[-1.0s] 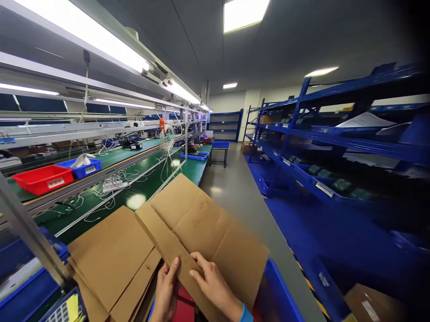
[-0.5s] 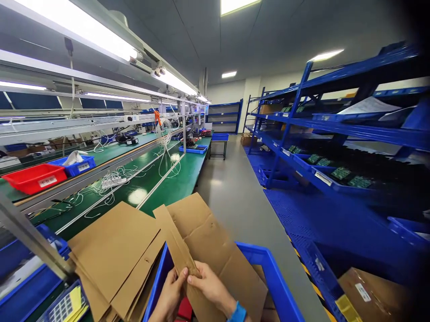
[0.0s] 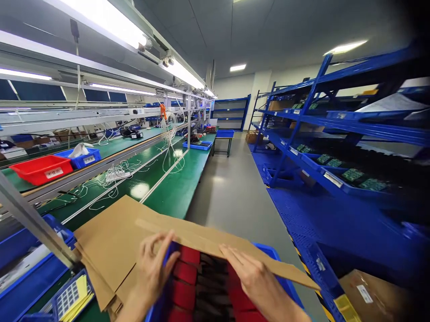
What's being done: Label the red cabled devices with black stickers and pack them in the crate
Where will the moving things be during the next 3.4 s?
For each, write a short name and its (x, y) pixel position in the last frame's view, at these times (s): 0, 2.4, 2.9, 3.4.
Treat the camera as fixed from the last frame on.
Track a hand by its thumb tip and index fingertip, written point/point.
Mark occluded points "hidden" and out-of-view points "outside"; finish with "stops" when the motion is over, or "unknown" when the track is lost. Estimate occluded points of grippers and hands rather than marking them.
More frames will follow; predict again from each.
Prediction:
creased cardboard sheet: (218, 246) hidden (193, 259) (193, 259)
left hand: (178, 247)/(177, 235) outside unknown

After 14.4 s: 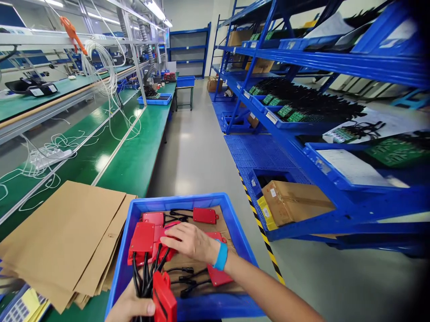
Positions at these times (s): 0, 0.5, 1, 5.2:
flat cardboard sheet: (64, 233) (64, 233) (64, 233) (104, 217)
bunch of red cabled devices: (153, 264) (158, 269) (159, 275) hidden
red cabled device: (215, 239) (210, 240) (208, 232) hidden
left hand: (155, 305)/(160, 276) outside/(162, 289) outside/(169, 293) unknown
right hand: (171, 244)/(161, 242) (200, 246)/(192, 233) (188, 273)/(165, 251) (112, 248)/(101, 253)

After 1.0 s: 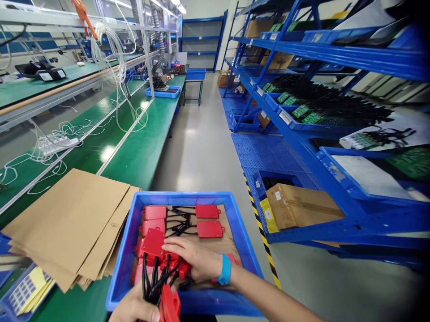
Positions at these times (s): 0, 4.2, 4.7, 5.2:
flat cardboard sheet: (67, 219) (99, 210) (69, 210) (65, 239)
right hand: (188, 268)/(166, 245) (114, 237)/(104, 241) (119, 207)/(105, 209) (150, 233)/(132, 232)

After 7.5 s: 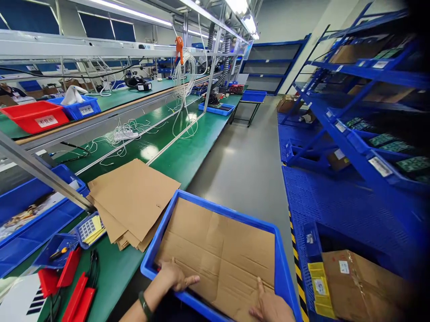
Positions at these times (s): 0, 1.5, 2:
flat cardboard sheet: (218, 255) (181, 236) (181, 236)
pair of red cabled devices: (79, 300) outside (156, 297)
left hand: (201, 283)/(186, 286) outside/(104, 318) (150, 266)/(177, 296)
right hand: (261, 306)/(259, 283) outside (164, 289)/(166, 282)

